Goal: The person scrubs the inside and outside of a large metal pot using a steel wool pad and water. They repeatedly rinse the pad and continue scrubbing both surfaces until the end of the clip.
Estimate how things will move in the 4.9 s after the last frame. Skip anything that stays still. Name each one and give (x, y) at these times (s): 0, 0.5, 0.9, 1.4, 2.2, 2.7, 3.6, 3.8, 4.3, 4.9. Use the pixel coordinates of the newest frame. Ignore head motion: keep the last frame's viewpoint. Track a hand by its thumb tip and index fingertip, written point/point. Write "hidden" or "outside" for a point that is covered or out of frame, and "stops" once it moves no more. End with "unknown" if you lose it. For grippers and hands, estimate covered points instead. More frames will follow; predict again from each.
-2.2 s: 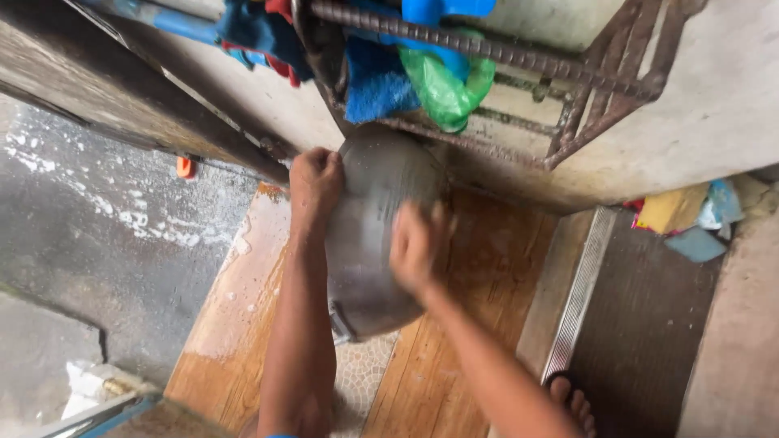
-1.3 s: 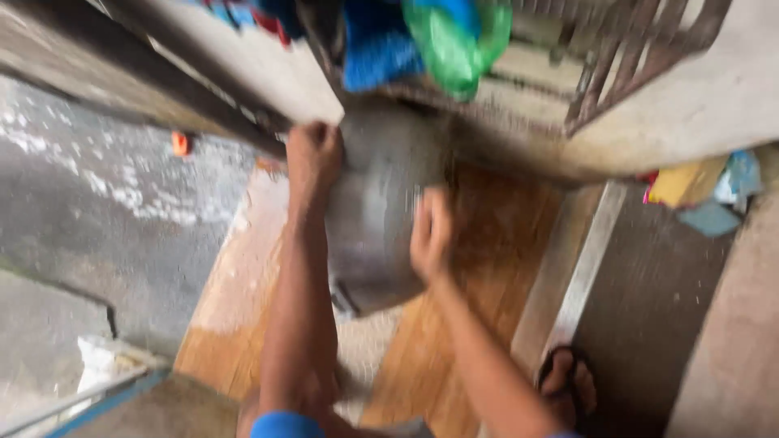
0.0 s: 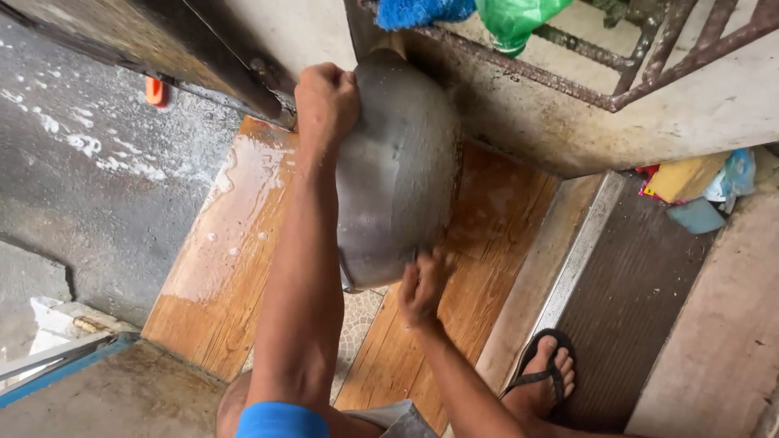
large metal pot: (392, 173) (392, 176) (393, 168) (394, 177) (399, 166) (403, 165) (397, 166) (401, 170) (404, 169) (409, 170)
steel wool pad: (421, 255) (415, 196) (420, 157) (408, 251) (419, 228) (434, 228) (452, 165) (455, 173) (442, 174) (462, 134)
left hand: (347, 75)/(346, 97) (349, 76)/(347, 98) (348, 77)/(355, 86) (347, 75)/(353, 85) (330, 119)/(351, 145) (329, 111)/(344, 142) (327, 109)/(344, 131) (328, 110)/(346, 134) (332, 112)/(351, 137) (345, 103)/(362, 130)
right hand: (418, 253)/(415, 253) (415, 215)/(412, 225) (423, 185)/(421, 196) (410, 243)/(412, 250) (419, 226)/(428, 232) (435, 215)/(438, 229) (458, 166)/(456, 165) (453, 176)/(455, 169) (443, 182)/(440, 185) (465, 142)/(461, 153)

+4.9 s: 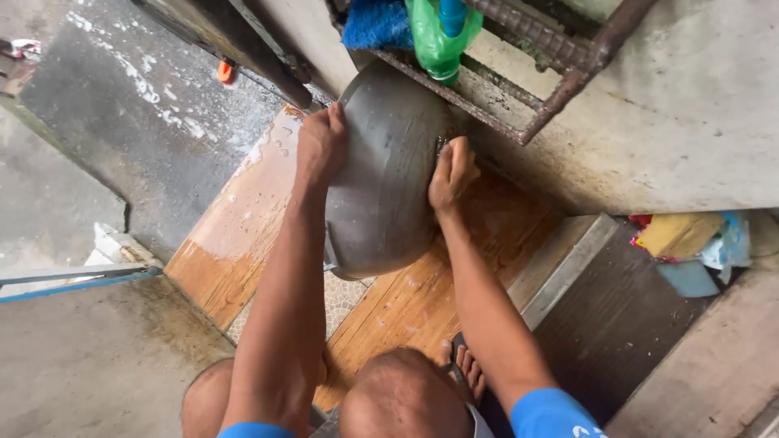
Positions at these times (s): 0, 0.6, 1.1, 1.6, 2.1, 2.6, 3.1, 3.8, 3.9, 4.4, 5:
large metal pot: (385, 170) (383, 170) (386, 168) (383, 165) (385, 162) (384, 169) (386, 168) (385, 167) (386, 169) (385, 179) (382, 245)
steel wool pad: (443, 147) (442, 144) (453, 143) (429, 180) (442, 181) (432, 199) (420, 219) (424, 182) (416, 185) (422, 100) (520, 242)
left hand: (334, 102)/(350, 127) (328, 101)/(342, 126) (329, 95)/(347, 122) (326, 98)/(346, 124) (326, 97)/(341, 125) (330, 92)/(348, 119) (332, 94)/(351, 117) (336, 97)/(353, 120) (338, 100)/(354, 122) (333, 107)/(349, 130) (338, 197)/(340, 219)
right hand: (444, 155)/(441, 165) (441, 156)/(441, 163) (446, 147)/(458, 148) (438, 172)/(440, 187) (452, 161)/(449, 185) (451, 144)/(451, 165) (423, 181)/(424, 198) (424, 161)/(430, 177) (413, 171)/(419, 194) (416, 109)/(423, 125) (512, 233)/(529, 249)

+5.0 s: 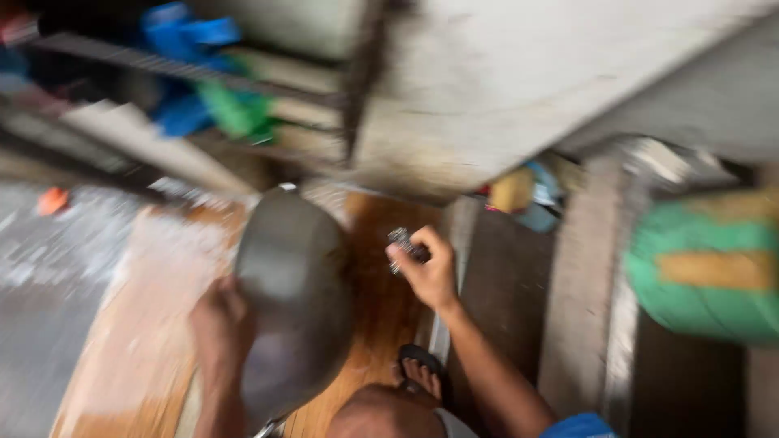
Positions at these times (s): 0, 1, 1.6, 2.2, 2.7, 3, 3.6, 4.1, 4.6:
large metal pot: (292, 304) (280, 268) (283, 269) (287, 269) (281, 274) (283, 270) (271, 261) (259, 254) (252, 257)
steel wool pad: (405, 247) hidden hidden hidden (675, 138) (606, 186) (276, 179) (274, 222) (277, 187)
left hand: (228, 278)/(240, 299) (207, 282)/(226, 294) (208, 282)/(226, 295) (214, 290)/(231, 298) (207, 292)/(224, 303) (207, 286)/(219, 305) (204, 280)/(230, 294) (186, 269)/(218, 286) (185, 271)/(212, 290)
right hand: (396, 243)/(415, 250) (636, 148)/(653, 149) (648, 143)/(692, 150) (621, 152)/(642, 159) (675, 130)/(689, 132) (636, 178)/(610, 170) (271, 186)/(287, 186) (257, 229)/(273, 236) (274, 186)/(285, 196)

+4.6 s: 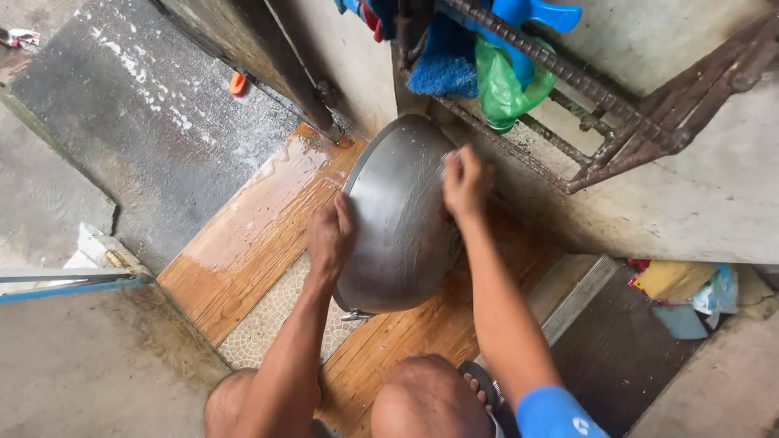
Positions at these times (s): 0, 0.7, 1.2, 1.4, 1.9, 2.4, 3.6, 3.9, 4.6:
large metal pot: (394, 217) (396, 219) (397, 222) (398, 222) (399, 222) (406, 220) stops
steel wool pad: (448, 165) (461, 167) (452, 170) (433, 181) (448, 171) (440, 224) (465, 162) stops
left hand: (341, 201)/(350, 227) (338, 198)/(349, 229) (338, 197)/(350, 226) (333, 197)/(348, 225) (340, 193)/(355, 223) (339, 198)/(351, 224) (336, 191)/(349, 217) (347, 183)/(357, 207) (347, 182)/(359, 212)
right hand: (446, 164)/(450, 177) (454, 168)/(456, 178) (451, 168)/(455, 170) (428, 176)/(434, 187) (446, 170)/(453, 176) (448, 214)/(450, 220) (462, 163)/(465, 166) (463, 161)/(463, 163) (463, 161)/(470, 171)

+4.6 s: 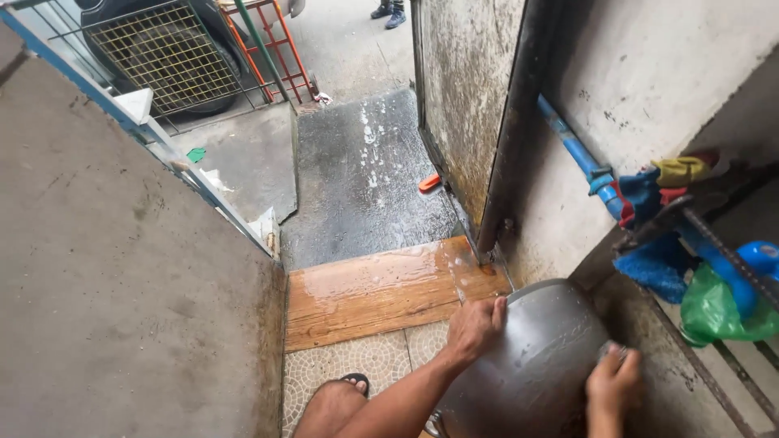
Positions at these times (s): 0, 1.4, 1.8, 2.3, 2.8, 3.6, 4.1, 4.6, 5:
steel wool pad: (612, 354) (584, 372) (592, 367) (620, 365) (572, 383) (577, 392) (581, 389) (587, 383) (556, 399)
right hand: (608, 349)/(609, 362) (589, 365)/(588, 374) (593, 368)/(590, 377) (616, 364)/(612, 368) (581, 381)/(581, 388) (580, 389)/(588, 390) (580, 386)/(576, 387) (593, 381)/(587, 386) (571, 390)/(563, 401)

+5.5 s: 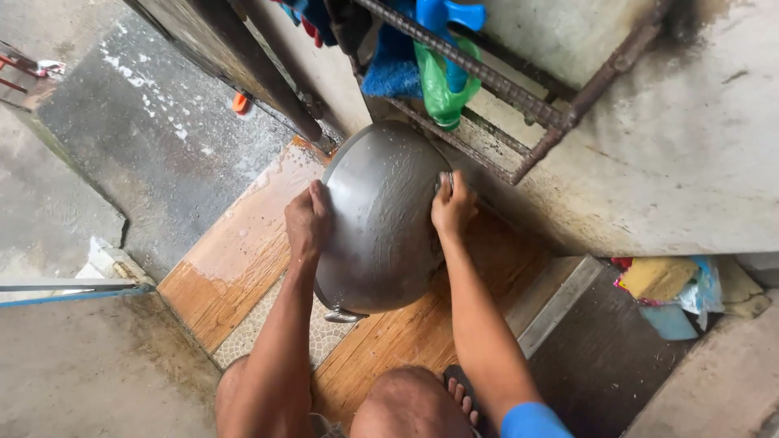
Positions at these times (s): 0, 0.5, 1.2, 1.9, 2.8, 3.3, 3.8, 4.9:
steel wool pad: (446, 181) (430, 211) (433, 170) (425, 196) (432, 172) (412, 230) (414, 255) (413, 231)
right hand: (443, 187)/(444, 194) (430, 206)/(431, 218) (431, 170)/(431, 180) (422, 196)/(425, 204) (431, 175)/(432, 186) (415, 217)/(417, 227) (420, 238)/(417, 246) (420, 219)/(421, 229)

